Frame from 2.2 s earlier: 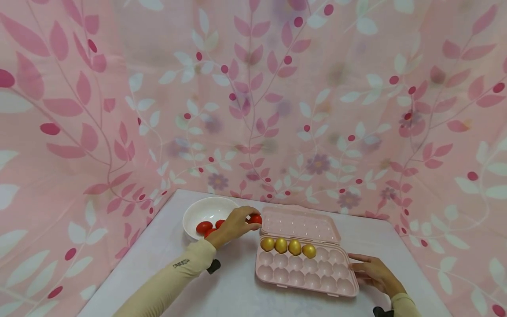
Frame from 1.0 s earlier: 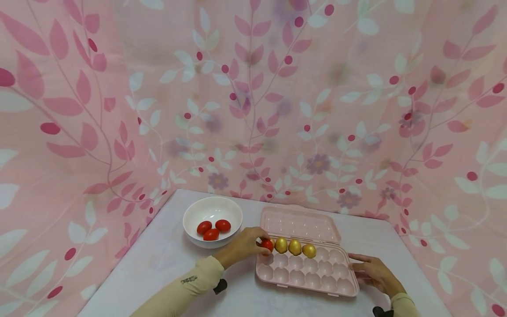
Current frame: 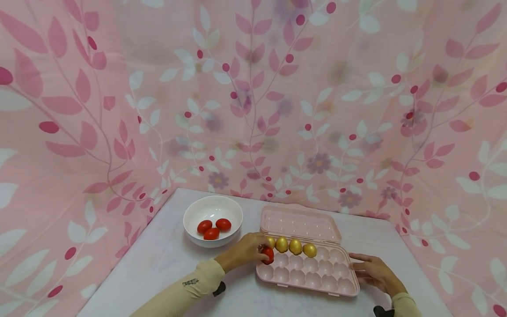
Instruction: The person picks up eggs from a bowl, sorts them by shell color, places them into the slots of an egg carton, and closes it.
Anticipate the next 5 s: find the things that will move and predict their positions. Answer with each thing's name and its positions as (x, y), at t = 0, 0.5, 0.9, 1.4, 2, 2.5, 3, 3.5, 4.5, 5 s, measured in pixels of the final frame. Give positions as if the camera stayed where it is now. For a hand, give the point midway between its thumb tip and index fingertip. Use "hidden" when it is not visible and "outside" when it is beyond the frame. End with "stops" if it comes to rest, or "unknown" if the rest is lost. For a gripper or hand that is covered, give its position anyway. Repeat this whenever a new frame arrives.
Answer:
red egg: (223, 225) (223, 225) (223, 225) (223, 225) (226, 224) (226, 225) (226, 226) (226, 221) (257, 223) (270, 233)
left hand: (269, 256) (262, 238) (247, 220) (232, 215) (228, 229) (226, 229) (226, 229) (227, 222) (258, 223) (271, 233)

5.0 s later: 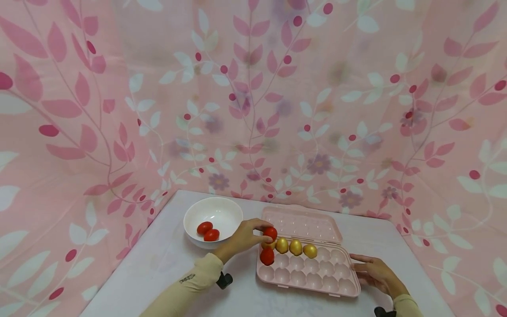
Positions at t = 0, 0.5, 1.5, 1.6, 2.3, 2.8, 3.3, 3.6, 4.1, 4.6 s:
red egg: (270, 234) (280, 244) (283, 256) stops
left hand: (271, 234) (283, 244) (285, 262) (285, 263) (282, 261) (264, 238) (229, 220) (216, 224) (209, 229) (211, 230)

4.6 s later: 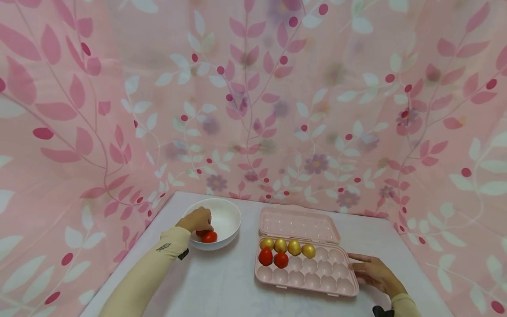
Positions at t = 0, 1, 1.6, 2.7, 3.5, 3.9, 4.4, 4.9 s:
red egg: (201, 232) (246, 218) (275, 228) (298, 252) (298, 260) stops
left hand: (209, 231) (252, 216) (280, 228) (305, 254) (303, 265) (302, 265) (295, 251) (258, 211)

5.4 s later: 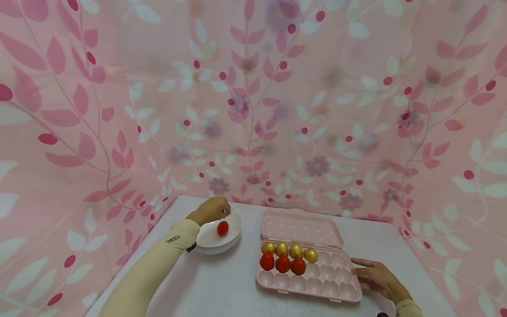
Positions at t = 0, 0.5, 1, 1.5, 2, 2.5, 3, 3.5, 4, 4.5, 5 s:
red egg: (223, 228) (219, 226) (222, 228) (223, 224) (238, 213) (262, 223) (290, 235) (307, 248) (312, 257) (312, 262) (313, 266)
left hand: (227, 217) (218, 232) (224, 234) (226, 228) (242, 216) (268, 227) (294, 239) (312, 252) (316, 262) (316, 268) (316, 273)

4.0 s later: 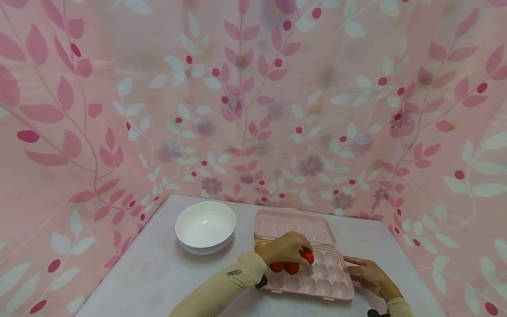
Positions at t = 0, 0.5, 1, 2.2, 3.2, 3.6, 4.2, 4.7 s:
red egg: (307, 257) (307, 262) (307, 266) stops
left hand: (310, 261) (310, 268) (310, 273) (300, 255) (263, 210) (259, 212) stops
right hand: (343, 266) (343, 266) (342, 266) (343, 266) (348, 229) (339, 235) stops

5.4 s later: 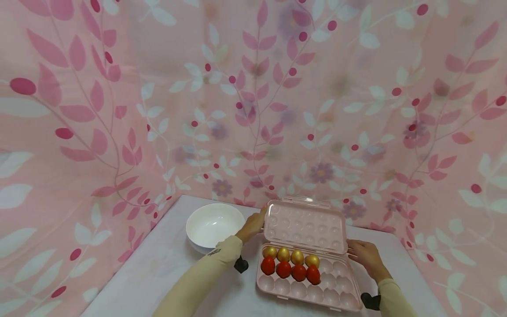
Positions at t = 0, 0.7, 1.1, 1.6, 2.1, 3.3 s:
pink plastic egg carton: (307, 257) (308, 256) (310, 260) (309, 264) (308, 272) (305, 277)
left hand: (267, 213) (266, 207) (266, 207) (265, 218) (267, 241) (277, 289)
right hand: (347, 243) (356, 225) (364, 227) (367, 237) (360, 260) (331, 301)

